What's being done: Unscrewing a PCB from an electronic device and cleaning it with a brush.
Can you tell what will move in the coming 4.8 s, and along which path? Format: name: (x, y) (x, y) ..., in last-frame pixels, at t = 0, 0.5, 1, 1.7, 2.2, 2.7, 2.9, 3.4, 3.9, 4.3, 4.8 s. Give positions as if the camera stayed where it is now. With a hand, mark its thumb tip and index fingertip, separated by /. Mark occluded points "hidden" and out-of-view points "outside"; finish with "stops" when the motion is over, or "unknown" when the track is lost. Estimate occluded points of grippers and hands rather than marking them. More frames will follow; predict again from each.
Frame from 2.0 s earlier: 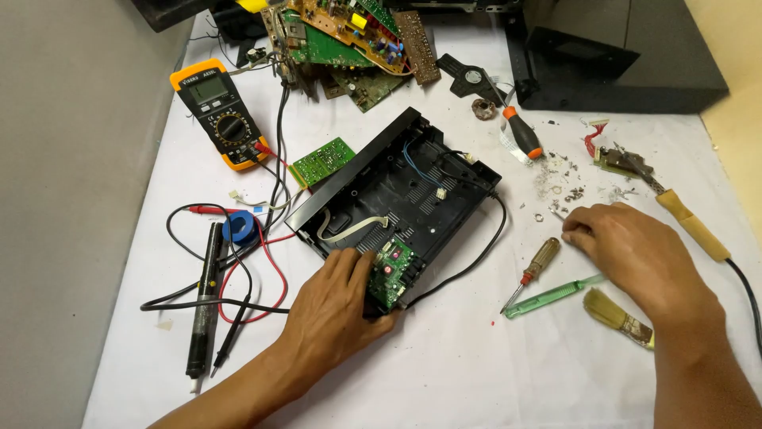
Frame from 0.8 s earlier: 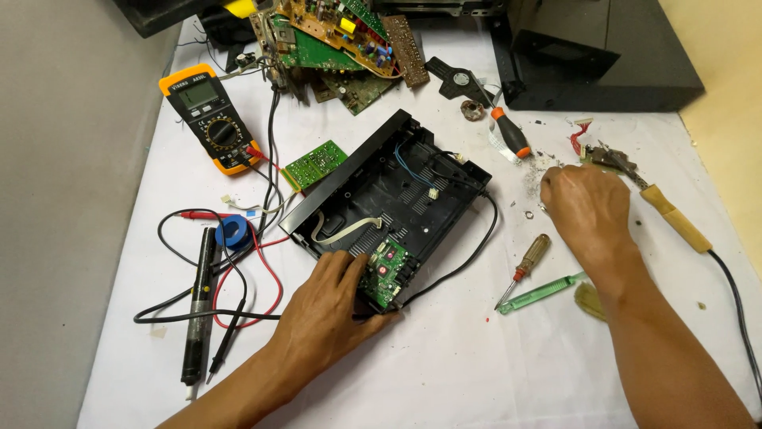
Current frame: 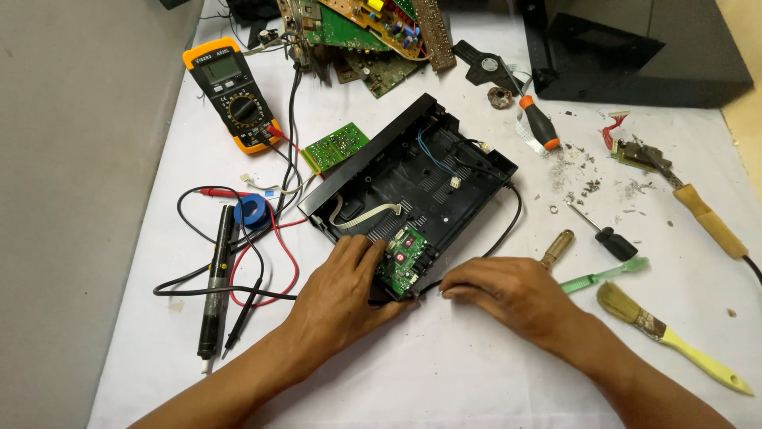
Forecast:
open black device chassis: (412, 191) (412, 191) (411, 190) (413, 190) (413, 191) (412, 190) (412, 191) (413, 188) (425, 161) stops
small green circuit board with red-labeled chips: (404, 257) (404, 258) (403, 258) (404, 258) (404, 258) (403, 258) (403, 259) (405, 255) (426, 228) stops
left hand: (413, 303)/(386, 245) (418, 310)/(385, 241) (414, 300)/(388, 242) (416, 302)/(388, 243) (415, 302)/(387, 244) (405, 301)/(388, 245) (405, 302)/(385, 242) (407, 296)/(388, 240) (427, 266)/(407, 225) (429, 272)/(405, 215) (434, 275)/(409, 212)
right hand: (447, 299)/(445, 286) (419, 297)/(422, 288) (418, 298)/(422, 287) (425, 299)/(420, 285) (427, 295)/(420, 283) (420, 289)/(430, 277) (521, 227)/(525, 207) (556, 215)/(557, 209) (501, 260)/(500, 237) (454, 265)/(454, 256) (442, 263)/(443, 259)

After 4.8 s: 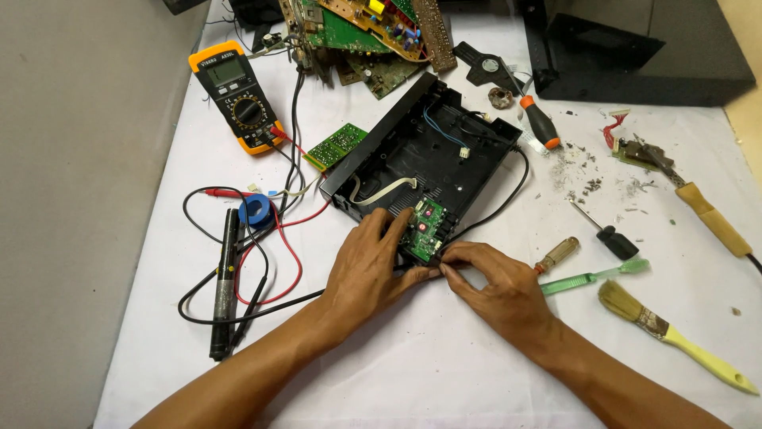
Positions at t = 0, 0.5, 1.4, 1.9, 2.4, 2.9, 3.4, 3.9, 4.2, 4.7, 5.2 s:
right hand: (442, 261)/(443, 257) (445, 262)/(446, 254) (456, 262)/(451, 254) (473, 274)/(449, 252) (479, 281)/(446, 253) (481, 285)/(442, 258) (482, 288)/(444, 260) (483, 278)/(445, 261) (482, 279)/(442, 260) (465, 273)/(454, 250) (433, 265)/(442, 256)

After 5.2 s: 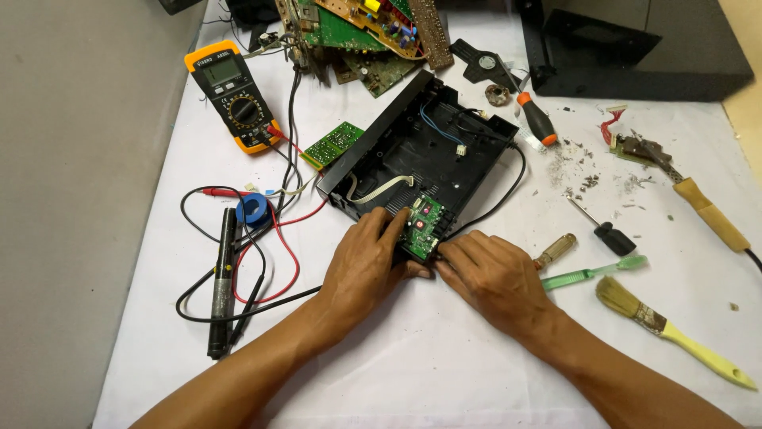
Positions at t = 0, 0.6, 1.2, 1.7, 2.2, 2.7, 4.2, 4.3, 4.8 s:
black-handled screwdriver: (605, 231) (605, 231) (605, 231) (605, 231) (600, 229) (632, 191) (619, 167) (613, 166) (605, 169)
left hand: (424, 270)/(407, 210) (424, 269)/(407, 210) (426, 271)/(410, 210) (432, 255)/(449, 251) (429, 257)/(445, 248) (428, 252)/(443, 248) (425, 251)/(442, 248) (428, 253)/(442, 247) (418, 251)/(436, 250)
right hand: (431, 262)/(441, 253) (433, 263)/(443, 254) (441, 252)/(447, 257) (627, 213)/(633, 204) (589, 240)/(595, 222) (634, 197)/(632, 191) (611, 165)/(608, 152) (606, 165)/(603, 152) (596, 166)/(594, 155)

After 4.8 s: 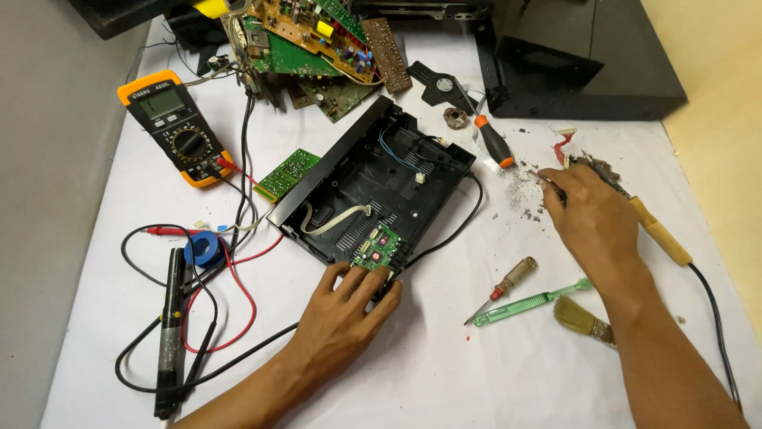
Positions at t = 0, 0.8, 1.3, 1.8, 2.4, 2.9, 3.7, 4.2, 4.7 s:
black-handled screwdriver: (557, 189) (472, 307) (479, 293) (472, 303) (439, 322) (432, 316) (455, 286) (447, 285) (445, 289)
left hand: (376, 287)/(394, 285) (417, 324)/(415, 282) (394, 297)/(398, 304) (386, 295)/(399, 292) (382, 293)/(387, 291) (388, 297)/(391, 294) (393, 286)/(385, 248) (393, 290)/(390, 253) (396, 289)/(389, 253)
right hand: (548, 188)/(547, 176) (451, 307)/(429, 292) (463, 297)/(444, 280) (455, 312)/(429, 285) (432, 334)/(407, 298) (434, 329)/(410, 298) (449, 292)/(429, 262) (435, 293)/(419, 260) (424, 295)/(424, 267)

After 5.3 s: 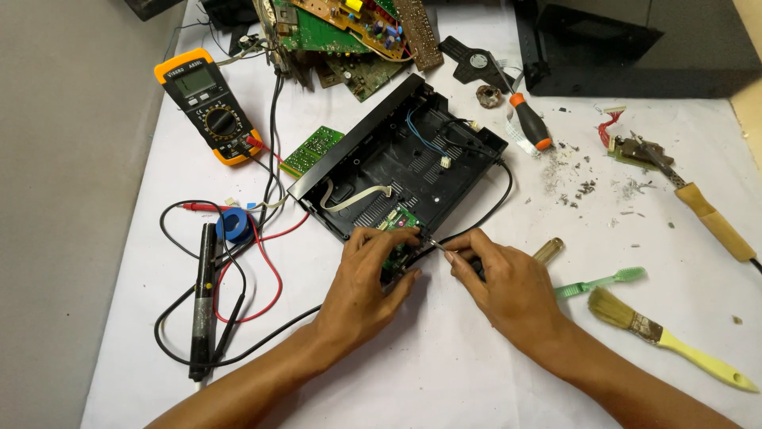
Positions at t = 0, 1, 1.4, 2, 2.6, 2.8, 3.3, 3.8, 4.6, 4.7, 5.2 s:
black-handled screwdriver: (469, 262) (479, 277) (482, 271) (487, 263) (480, 267) (476, 275) (485, 271) stops
tan-handled screwdriver with red collar: (538, 257) (538, 257) (538, 257) (552, 257) (580, 245) stops
left hand: (414, 272)/(417, 241) (426, 248)/(439, 250) (425, 251)/(438, 215) (429, 255)/(428, 222) (429, 254)/(428, 228) (434, 254)/(433, 229) (419, 248)/(442, 246) (423, 244)/(440, 248) (417, 252)/(437, 249) (418, 250)/(436, 248) (425, 247)/(437, 250)
right hand: (451, 257)/(453, 251) (465, 293)/(477, 253) (481, 290)/(490, 266) (475, 274)/(483, 249) (465, 271)/(472, 250) (479, 258)/(463, 239) (468, 294)/(485, 248) (494, 260)/(483, 301) (477, 294)/(490, 254) (481, 292)/(496, 272) (479, 294)/(491, 253)

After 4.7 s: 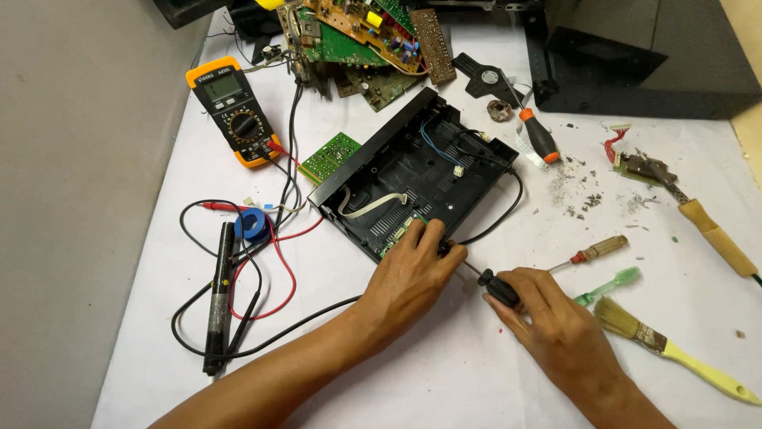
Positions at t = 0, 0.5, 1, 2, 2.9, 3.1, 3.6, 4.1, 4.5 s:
small green circuit board with red-labeled chips: (404, 235) (404, 234) (404, 234) hidden (428, 227) (428, 227) (428, 227) (417, 240) (409, 244)
black-handled screwdriver: (491, 280) (493, 276) (492, 278) (493, 275) (479, 275) (484, 280) (486, 284) (491, 284) (506, 311)
left hand: (430, 254)/(448, 253) (437, 252)/(449, 255) (440, 249)/(447, 256) (433, 253)/(451, 226) (440, 261)/(436, 224) (436, 260)/(435, 226) (438, 259)/(435, 226) (426, 233)/(421, 208) (400, 310)/(391, 268)
right hand: (491, 297)/(506, 278) (489, 299)/(501, 260) (505, 274)/(487, 273) (496, 289)/(490, 249) (481, 291)/(470, 257) (487, 282)/(466, 268) (488, 275)/(463, 269) (494, 282)/(470, 269) (508, 330)/(497, 300)

